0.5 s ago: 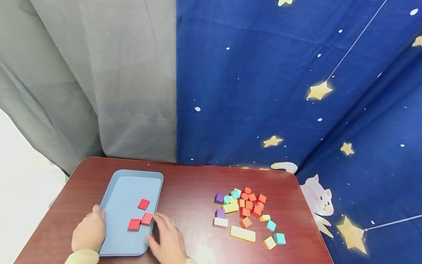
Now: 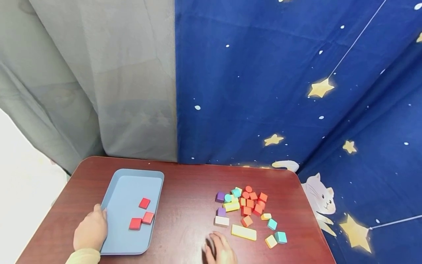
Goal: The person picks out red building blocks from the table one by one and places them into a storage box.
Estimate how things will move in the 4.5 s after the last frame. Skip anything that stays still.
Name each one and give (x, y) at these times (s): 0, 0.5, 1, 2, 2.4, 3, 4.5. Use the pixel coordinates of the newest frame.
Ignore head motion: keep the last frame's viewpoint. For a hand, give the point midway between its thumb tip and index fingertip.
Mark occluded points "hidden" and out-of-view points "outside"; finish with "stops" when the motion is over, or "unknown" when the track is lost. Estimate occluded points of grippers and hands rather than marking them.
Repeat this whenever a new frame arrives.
red cube block: (247, 221) (247, 221) (247, 221) (247, 221) (246, 220) (246, 220) (194, 219)
right hand: (203, 242) (231, 236) (242, 228) (241, 221) (240, 220) (239, 219) (188, 218)

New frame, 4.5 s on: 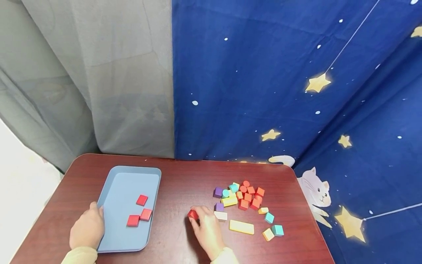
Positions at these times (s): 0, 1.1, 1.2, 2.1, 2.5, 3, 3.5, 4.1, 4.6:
red cube block: (146, 215) (146, 215) (146, 215) (146, 215) (146, 215) (144, 224) (142, 228) stops
red cube block: (193, 215) (153, 210) (152, 210) (145, 207) (144, 205) (143, 209) (143, 210) (144, 208) (147, 208)
right hand: (186, 214) (147, 209) (145, 209) (140, 208) (139, 204) (141, 211) (141, 211) (139, 208) (158, 212)

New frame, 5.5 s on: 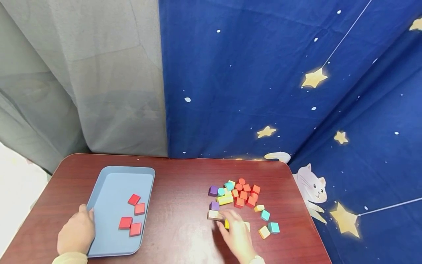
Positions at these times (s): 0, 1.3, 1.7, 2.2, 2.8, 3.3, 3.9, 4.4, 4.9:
red cube block: (239, 203) (239, 203) (236, 203) (238, 206) (240, 208) (232, 216) (223, 235) (214, 246) (193, 256)
right hand: (214, 219) (232, 207) (230, 206) (229, 207) (232, 205) (222, 212) (213, 232) (202, 244) (182, 254)

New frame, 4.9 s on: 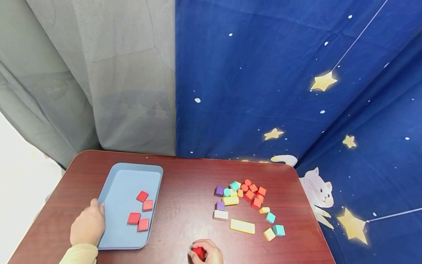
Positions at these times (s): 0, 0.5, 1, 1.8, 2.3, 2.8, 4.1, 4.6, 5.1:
red cube block: (143, 225) (143, 225) (143, 225) (143, 225) (143, 225) (143, 225) (143, 225) (146, 215) (145, 212)
red cube block: (198, 253) (188, 252) (182, 245) (164, 238) (154, 237) (148, 239) hidden hidden hidden
right hand: (187, 251) (177, 250) (171, 243) (153, 237) (143, 238) (137, 239) (127, 243) (127, 239) (126, 237)

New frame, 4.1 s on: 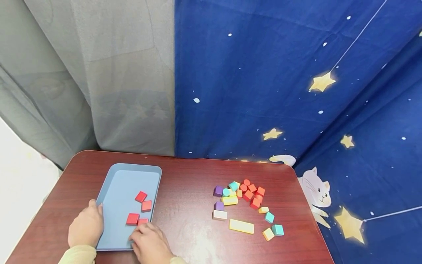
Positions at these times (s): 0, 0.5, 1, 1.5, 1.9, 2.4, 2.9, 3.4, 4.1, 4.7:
red cube block: (143, 221) (145, 215) stops
left hand: (91, 204) (91, 204) (91, 205) (90, 206) (91, 207) (88, 212) (84, 222) stops
right hand: (126, 244) (126, 240) (124, 238) (123, 240) (123, 239) (123, 237) (123, 237) (122, 241) (139, 240) (187, 239)

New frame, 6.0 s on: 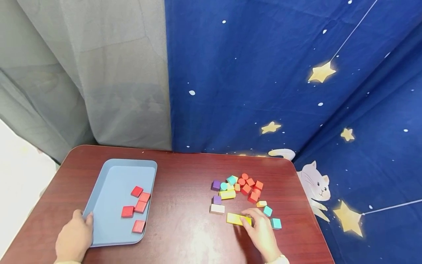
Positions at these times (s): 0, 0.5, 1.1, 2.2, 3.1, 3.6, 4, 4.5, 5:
red cube block: (254, 197) (254, 197) (253, 197) (253, 197) (251, 197) (250, 202) (239, 200) (212, 205) (189, 206)
right hand: (237, 217) (246, 206) (250, 202) (250, 198) (245, 200) (245, 203) (233, 201) (205, 206) (182, 207)

